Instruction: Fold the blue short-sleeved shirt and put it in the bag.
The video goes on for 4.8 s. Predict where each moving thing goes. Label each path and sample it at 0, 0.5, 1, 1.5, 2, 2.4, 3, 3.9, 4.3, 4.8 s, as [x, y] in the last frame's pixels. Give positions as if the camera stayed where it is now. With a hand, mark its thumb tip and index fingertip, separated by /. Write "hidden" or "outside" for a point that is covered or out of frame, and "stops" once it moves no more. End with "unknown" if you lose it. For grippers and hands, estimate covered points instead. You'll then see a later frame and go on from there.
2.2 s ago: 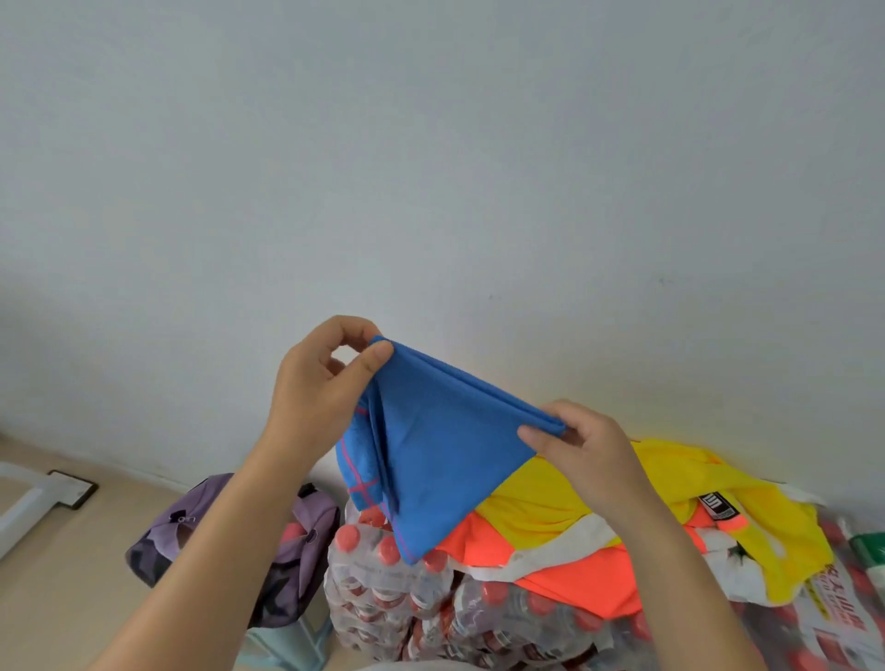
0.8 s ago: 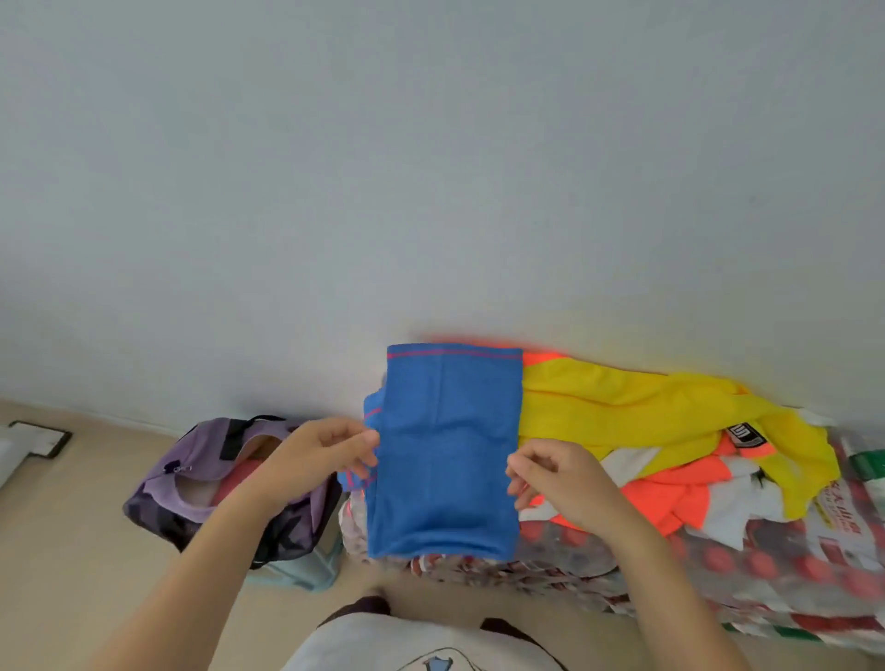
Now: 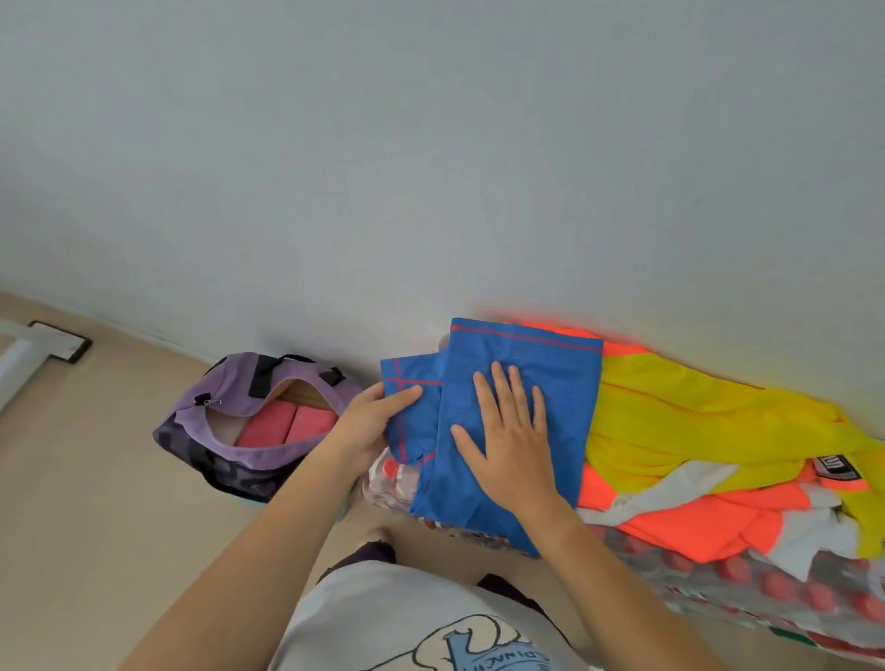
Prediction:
blue short-sleeved shirt: [501, 422] [506, 429] [508, 427] [503, 426] [525, 426] [517, 381] [515, 379] [278, 365] [275, 433] [273, 415]
left hand: [422, 394]/[425, 385] [494, 414]/[498, 358] [454, 476]/[414, 477] [432, 511]/[415, 519] [461, 476]/[462, 457] [464, 334]/[460, 347] [473, 354]/[446, 367] [230, 361]/[232, 360] [239, 413]/[228, 422] [238, 413]/[232, 386]
right hand: [459, 424]/[484, 376] [530, 450]/[547, 416] [523, 537]/[527, 580] [545, 544]/[531, 532] [593, 503]/[608, 483] [592, 352]/[584, 355] [573, 372]/[593, 376] [304, 366]/[311, 356] [292, 422]/[296, 423] [288, 411]/[324, 395]

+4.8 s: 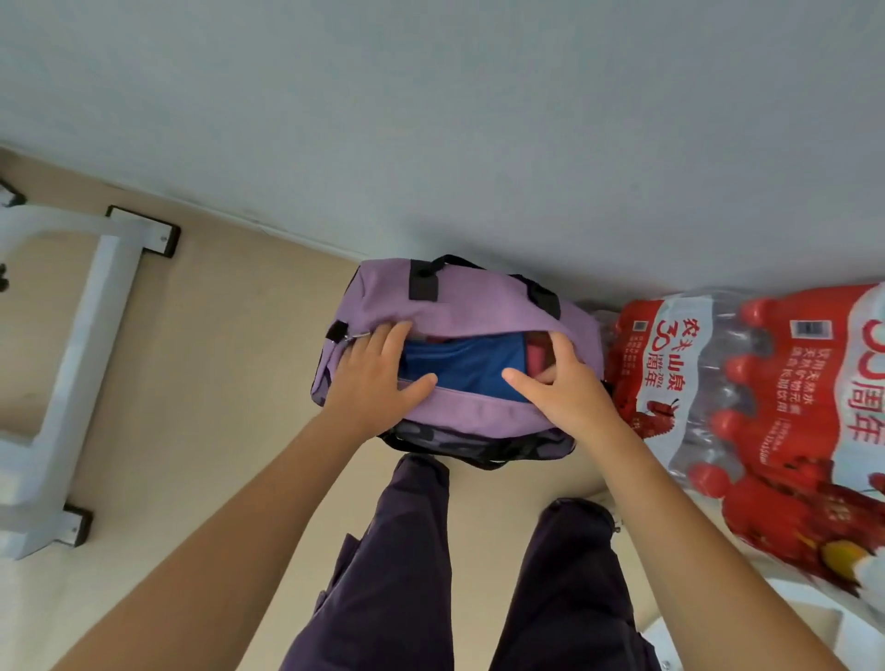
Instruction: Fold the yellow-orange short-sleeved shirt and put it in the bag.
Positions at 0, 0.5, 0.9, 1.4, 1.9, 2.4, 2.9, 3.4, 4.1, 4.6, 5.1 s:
blue short-sleeved shirt: [467, 364] [602, 453] stops
left hand: [429, 375]/[406, 326] [882, 362]/[851, 369] outside unknown
right hand: [506, 371]/[544, 334] outside outside unknown

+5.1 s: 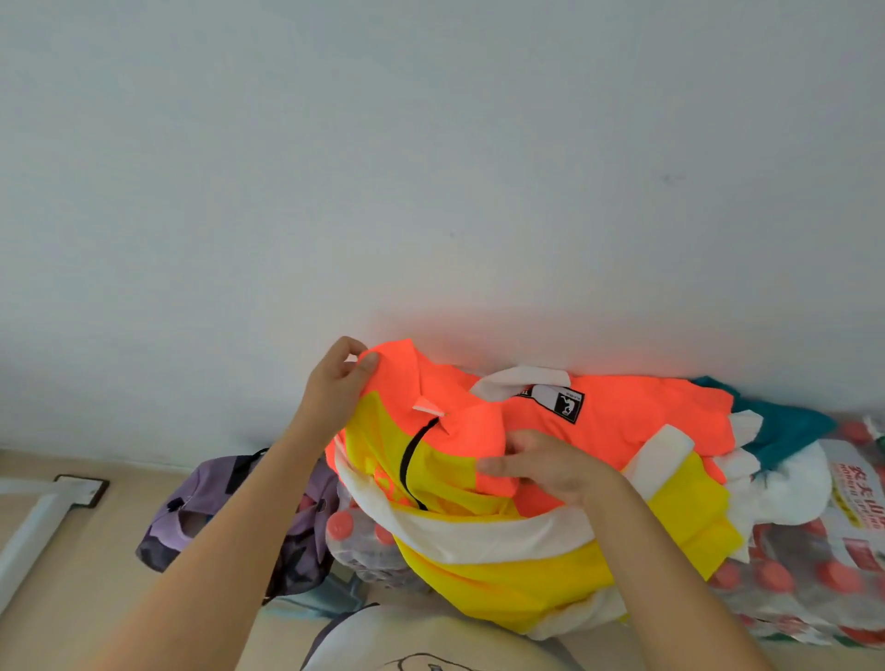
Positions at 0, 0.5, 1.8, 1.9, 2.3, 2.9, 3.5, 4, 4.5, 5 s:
yellow-orange short-sleeved shirt: [484, 512] [458, 513] outside outside outside [549, 593] [460, 514] [488, 481] [481, 480] [478, 481]
left hand: [374, 352]/[370, 365] [316, 398]/[317, 412] outside outside [238, 542]/[256, 540] [427, 483]/[422, 492] [367, 435]/[365, 432] [384, 420]/[367, 382] [350, 455]/[340, 470] [313, 454]/[312, 482]
right hand: [473, 467]/[468, 460] [481, 450]/[513, 455] [292, 621]/[249, 662] [262, 638]/outside [521, 659]/[535, 656] [681, 507]/[667, 500] [597, 439]/[584, 435] [585, 415]/[611, 400] [511, 486]/[528, 446] [512, 484]/[527, 446]

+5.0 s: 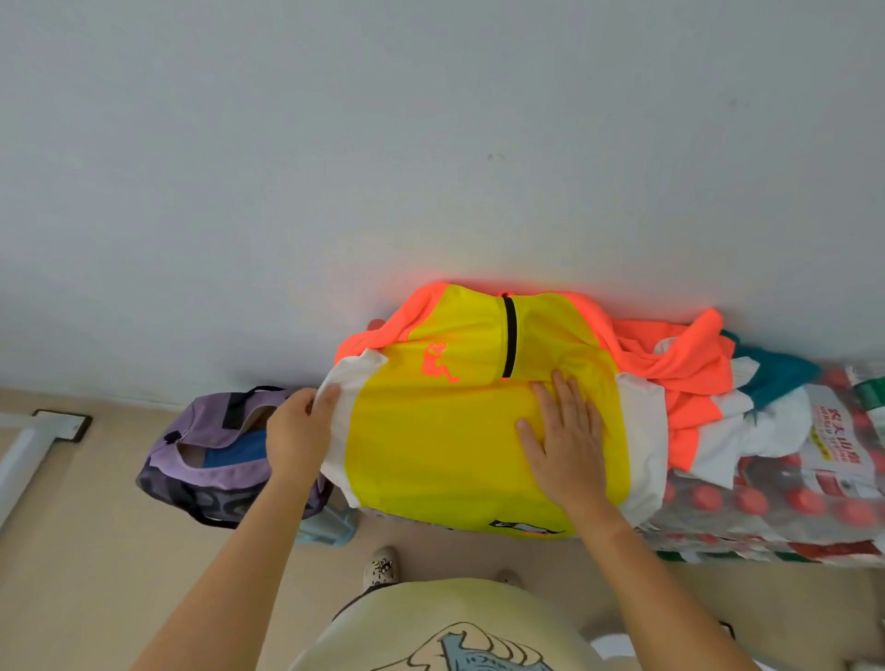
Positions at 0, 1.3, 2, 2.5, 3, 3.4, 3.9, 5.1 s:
yellow-orange short-sleeved shirt: [491, 415] [495, 418] [497, 417] [492, 422] [490, 427] [500, 439] [514, 359] [483, 436]
left hand: [328, 386]/[328, 413] [415, 436]/[414, 422] [429, 415]/[429, 406] [426, 399]/[423, 393] [418, 399]/[414, 393] [406, 370]/[398, 382] [391, 193]/[322, 231] [438, 396]/[426, 361]
right hand: [524, 418]/[537, 385] [551, 452]/[557, 437] [538, 448]/[549, 433] [547, 429]/[548, 432] [555, 433]/[563, 435] [593, 404]/[627, 419] [735, 229]/[758, 278] [534, 411]/[541, 373]

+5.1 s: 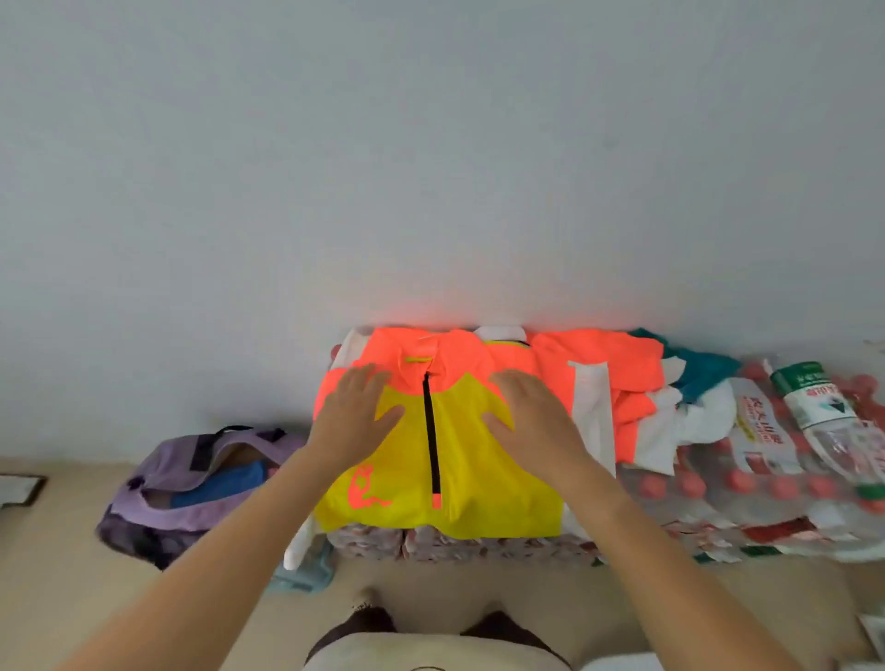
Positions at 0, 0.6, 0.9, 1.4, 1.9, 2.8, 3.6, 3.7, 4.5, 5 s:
yellow-orange short-sleeved shirt: [442, 443] [434, 435] [431, 432] [450, 439] [461, 441] [456, 440] [446, 422] [446, 422] [452, 416] [442, 419]
left hand: [399, 409]/[387, 379] [370, 379]/[342, 373] [363, 366]/[345, 372] [412, 375]/[384, 387] [438, 385]/[430, 361] [432, 367]/[420, 327] [390, 326]/[388, 317] [389, 337]/[384, 316] [399, 418]/[384, 388] [318, 521]/[322, 517]
right hand: [486, 415]/[491, 381] [492, 369]/[514, 356] [479, 370]/[498, 360] [524, 409]/[555, 427] [530, 392]/[538, 402] [501, 381]/[528, 351] [499, 336]/[506, 328] [499, 341]/[508, 322] [471, 401]/[484, 376] [440, 424]/[456, 389]

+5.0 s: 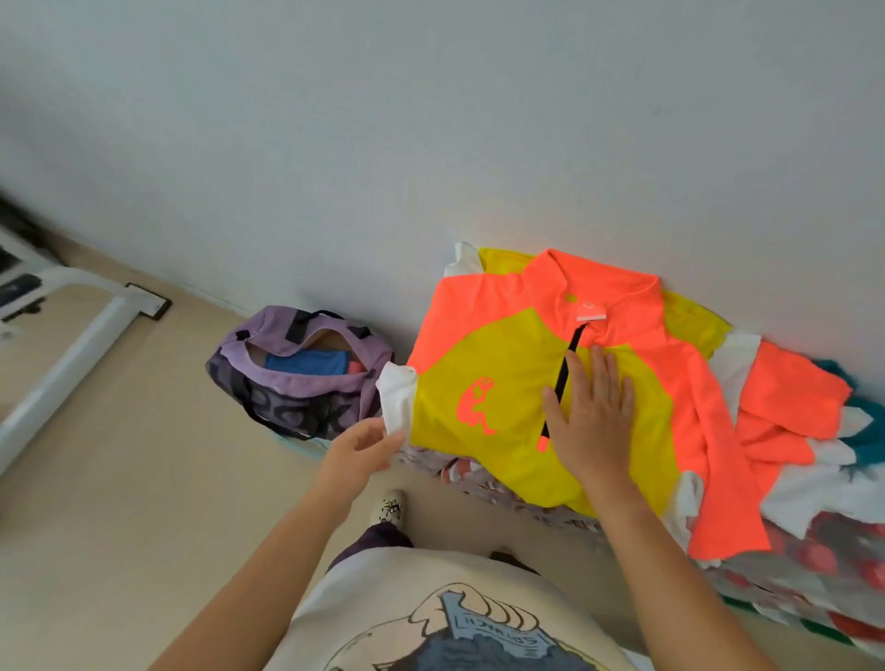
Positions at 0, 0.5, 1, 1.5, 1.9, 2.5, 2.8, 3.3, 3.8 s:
yellow-orange short-sleeved shirt: [553, 385] [548, 394] [553, 388] [557, 376] [566, 383] [578, 398] [583, 398] [590, 396] [581, 389]
left hand: [403, 437]/[406, 434] [377, 415]/[357, 435] [494, 396]/[479, 359] [498, 354]/[476, 302] [634, 449]/[629, 400] [642, 456]/[633, 401] [645, 461]/[631, 401] stops
right hand: [549, 389]/[575, 356] [555, 387]/[574, 356] [578, 406]/[598, 379] [610, 409]/[627, 377] [726, 555]/[718, 550] [702, 561]/[709, 584] [772, 489]/[779, 489] outside/[884, 456] [706, 503]/[692, 535]

